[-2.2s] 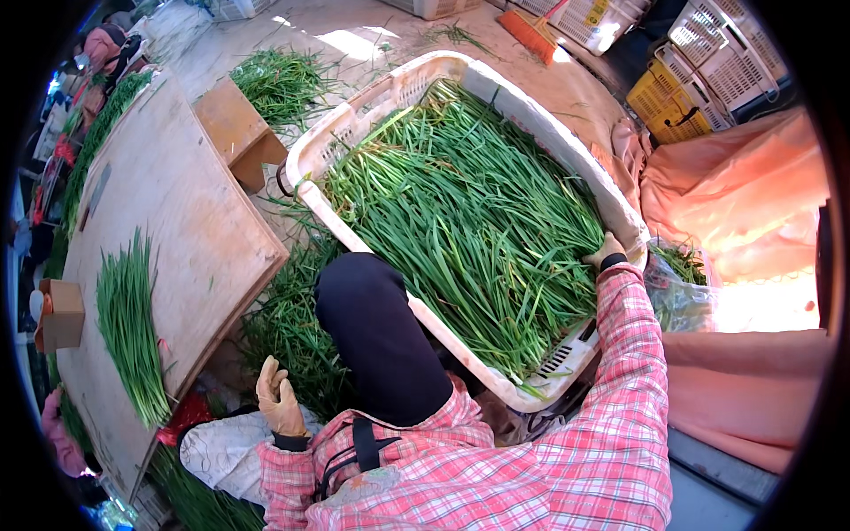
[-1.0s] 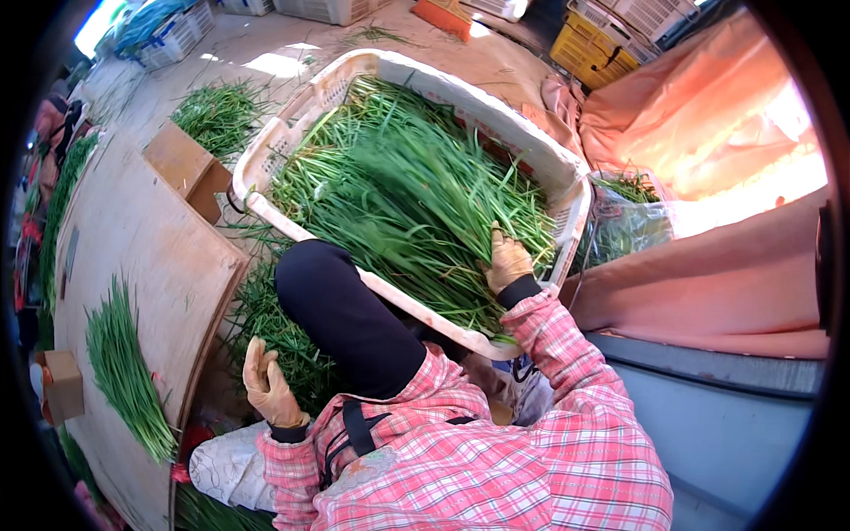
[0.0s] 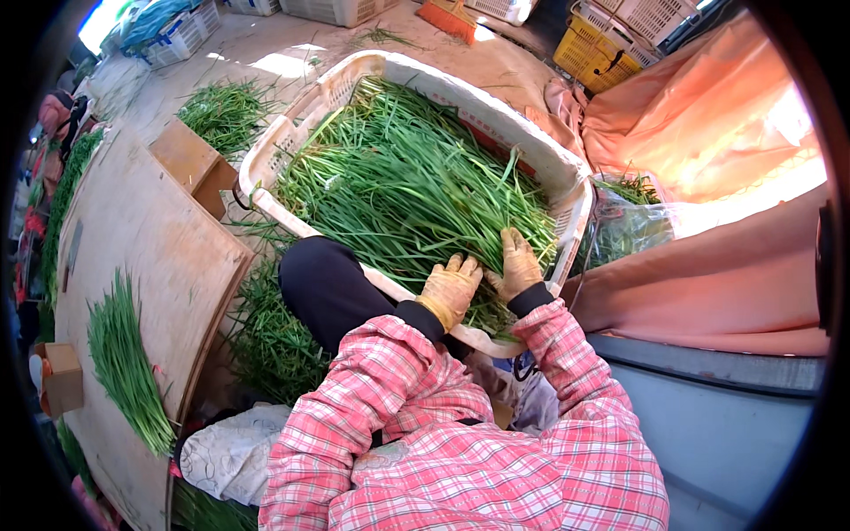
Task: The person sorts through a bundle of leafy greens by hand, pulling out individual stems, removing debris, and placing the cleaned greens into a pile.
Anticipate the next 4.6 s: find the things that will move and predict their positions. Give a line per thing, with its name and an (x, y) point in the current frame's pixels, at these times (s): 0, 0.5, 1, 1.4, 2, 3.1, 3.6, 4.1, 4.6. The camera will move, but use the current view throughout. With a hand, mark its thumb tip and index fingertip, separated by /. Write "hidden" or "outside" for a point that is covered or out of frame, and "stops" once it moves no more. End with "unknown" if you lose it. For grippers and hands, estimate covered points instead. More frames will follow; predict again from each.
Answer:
bunch of green chives: (458, 206) (492, 184) (479, 204) (574, 157) (430, 249) (243, 336) (225, 336) (248, 336) (248, 348)
left hand: (462, 301)/(479, 267) (463, 298)/(474, 269) (475, 297)/(491, 257) (483, 296)/(482, 247) (450, 267)/(461, 264) (308, 408)/(296, 372) (304, 393)/(285, 368) (310, 417)/(283, 384) (319, 424)/(296, 386)
right hand: (490, 269)/(508, 228) (530, 244)/(528, 211) (501, 248)/(506, 224) (557, 245)/(564, 228) (491, 282)/(496, 272) (331, 397)/(304, 378) (247, 379)/(246, 350) (182, 252)/(173, 231) (203, 246)/(192, 242)

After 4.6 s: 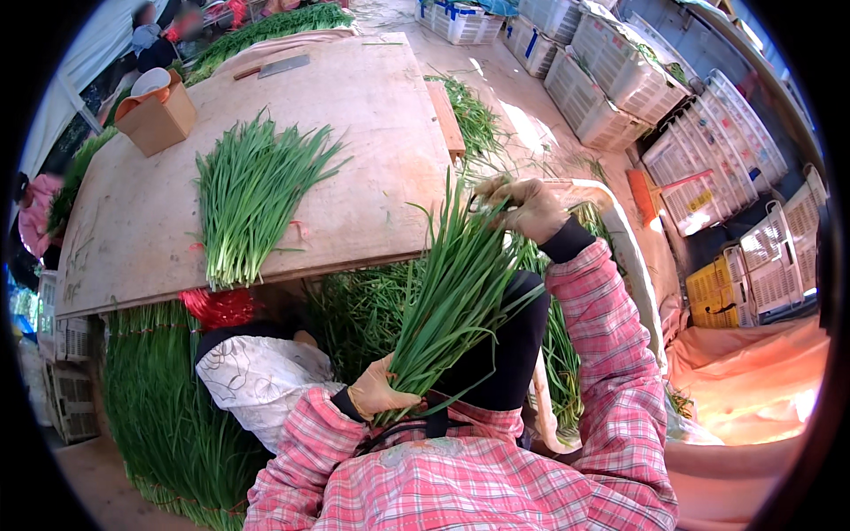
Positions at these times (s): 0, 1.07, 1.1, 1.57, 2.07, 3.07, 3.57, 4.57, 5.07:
bunch of green chives: (445, 305) (403, 270) (404, 263) (419, 83) (400, 97) (233, 262) (244, 269) (285, 336) (281, 335)
loose chive stalk: hidden hidden hidden hidden hidden hidden hidden (380, 282) (323, 190)
left hand: (422, 401)/(428, 360) (416, 355)/(411, 321) (418, 353)/(410, 316) (435, 174)/(421, 112) (427, 120)/(420, 95) (205, 199)/(217, 221) (240, 269)/(250, 285) (277, 305)/(293, 307) (265, 305)/(279, 303)
right hand: (494, 216)/(492, 206) (411, 316)/(408, 291) (405, 301)/(405, 281) (416, 155)/(426, 128) (397, 171)/(387, 140) (383, 363)/(382, 359) (401, 290)/(401, 283) (419, 318)/(409, 315) (337, 246)/(332, 251)

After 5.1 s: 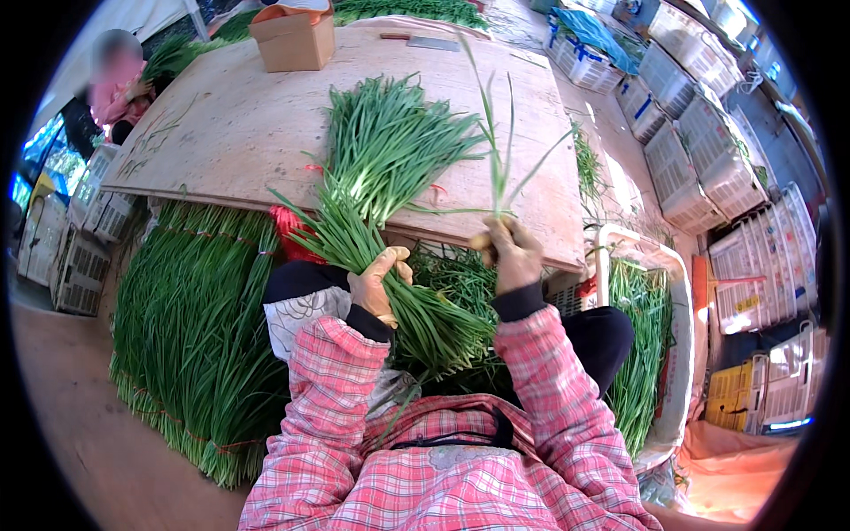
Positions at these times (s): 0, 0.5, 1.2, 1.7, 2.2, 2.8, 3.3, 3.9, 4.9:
bunch of green chives: (392, 285) (370, 285) (373, 289) (356, 288) (364, 294) (342, 308) (357, 304) (353, 304) (349, 310)
loose chive stalk: hidden hidden (446, 198) (462, 172) hidden hidden hidden hidden hidden
left hand: (389, 250)/(401, 253) (366, 251)/(384, 259) (362, 252)/(382, 263) (352, 262)/(374, 268) (333, 250)/(349, 265) (255, 265)/(263, 276) (290, 258)/(303, 273) (298, 254)/(319, 258) (270, 262)/(285, 274)
right hand: (493, 221)/(483, 223) (428, 278)/(425, 270) (438, 253)/(455, 250) (445, 205)/(455, 193) (414, 272)/(407, 278) (494, 346)/(501, 319) (500, 317)/(491, 318) (440, 316)/(443, 300) (444, 399)/(456, 396)

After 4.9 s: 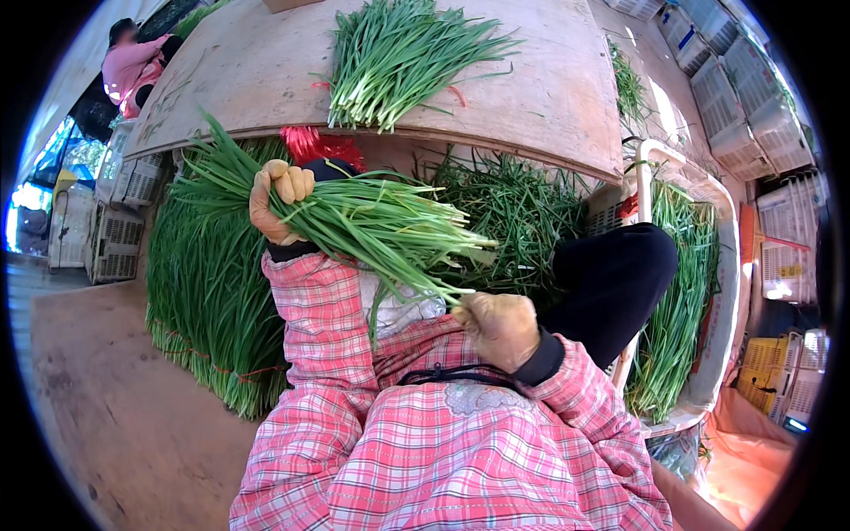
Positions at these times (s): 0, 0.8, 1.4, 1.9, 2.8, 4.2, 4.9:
bunch of green chives: (348, 215) (341, 225) (334, 234) (336, 246) (307, 224) (333, 232) (327, 233)
left hand: (262, 172)/(277, 183) (248, 187)/(261, 190) (243, 198)/(254, 213) (253, 196)/(267, 207) (281, 166)/(298, 168) (247, 189)/(264, 190) (237, 201)/(253, 204)
right hand: (455, 316)/(469, 314) (516, 243)/(524, 234) (550, 239)/(549, 242) (369, 205)/(379, 200) (325, 221)/(307, 203) (480, 237)/(487, 238) (465, 298)/(458, 292)

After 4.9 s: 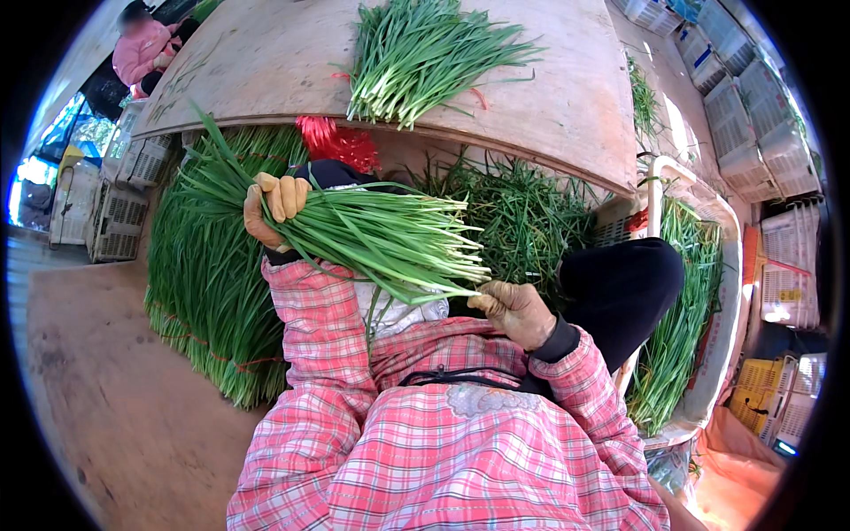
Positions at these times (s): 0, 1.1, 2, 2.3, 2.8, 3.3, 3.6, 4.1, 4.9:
bunch of green chives: (343, 226) (345, 242) (354, 231) (352, 219) (349, 226) (348, 237) (348, 240) (340, 245) (341, 242)
left hand: (252, 186)/(268, 190) (250, 193)/(259, 207) (260, 180)/(267, 194) (300, 164)/(312, 178) (283, 170)/(297, 183) (263, 183)/(272, 193) (255, 189)/(262, 205) (254, 210)/(251, 213) (249, 223)/(248, 216)
right hand: (477, 302)/(469, 295) (500, 232)/(508, 210) (586, 236)/(581, 228) (506, 236)/(507, 225) (560, 247)/(565, 237) (473, 254)/(480, 255) (528, 290)/(535, 287) (520, 227)/(512, 226) (595, 243)/(583, 238)

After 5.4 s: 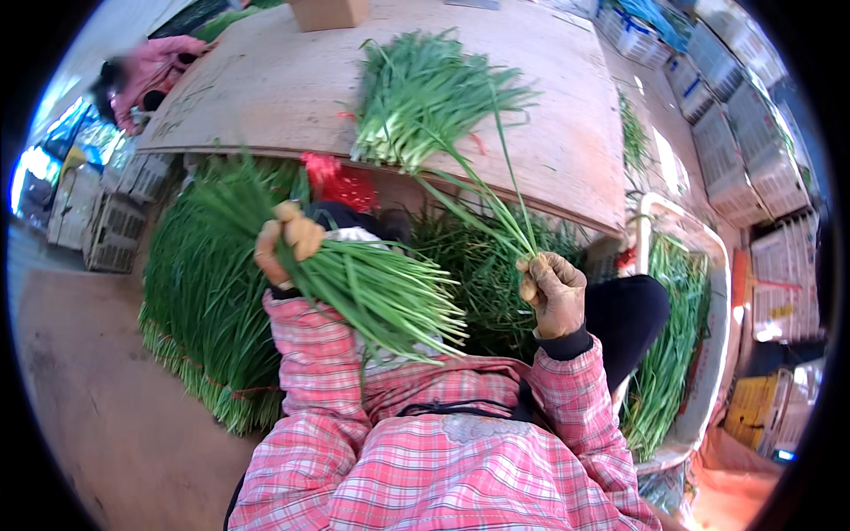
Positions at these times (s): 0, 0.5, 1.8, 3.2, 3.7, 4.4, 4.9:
bunch of green chives: (339, 272) (344, 275) (327, 276) (347, 274) (346, 262) (331, 254) (343, 255)
left hand: (275, 224)/(286, 226) (280, 222)/(302, 209) (260, 239)/(267, 232) (284, 211)/(295, 209) (301, 197)/(317, 180) (235, 226)/(244, 245) (254, 216)/(263, 212)
right hand: (535, 259)/(523, 264) (471, 308)/(471, 314) (564, 154)/(553, 159) (431, 283)/(439, 276) (381, 252)/(380, 243) (498, 312)/(497, 300) (431, 265)/(416, 271)

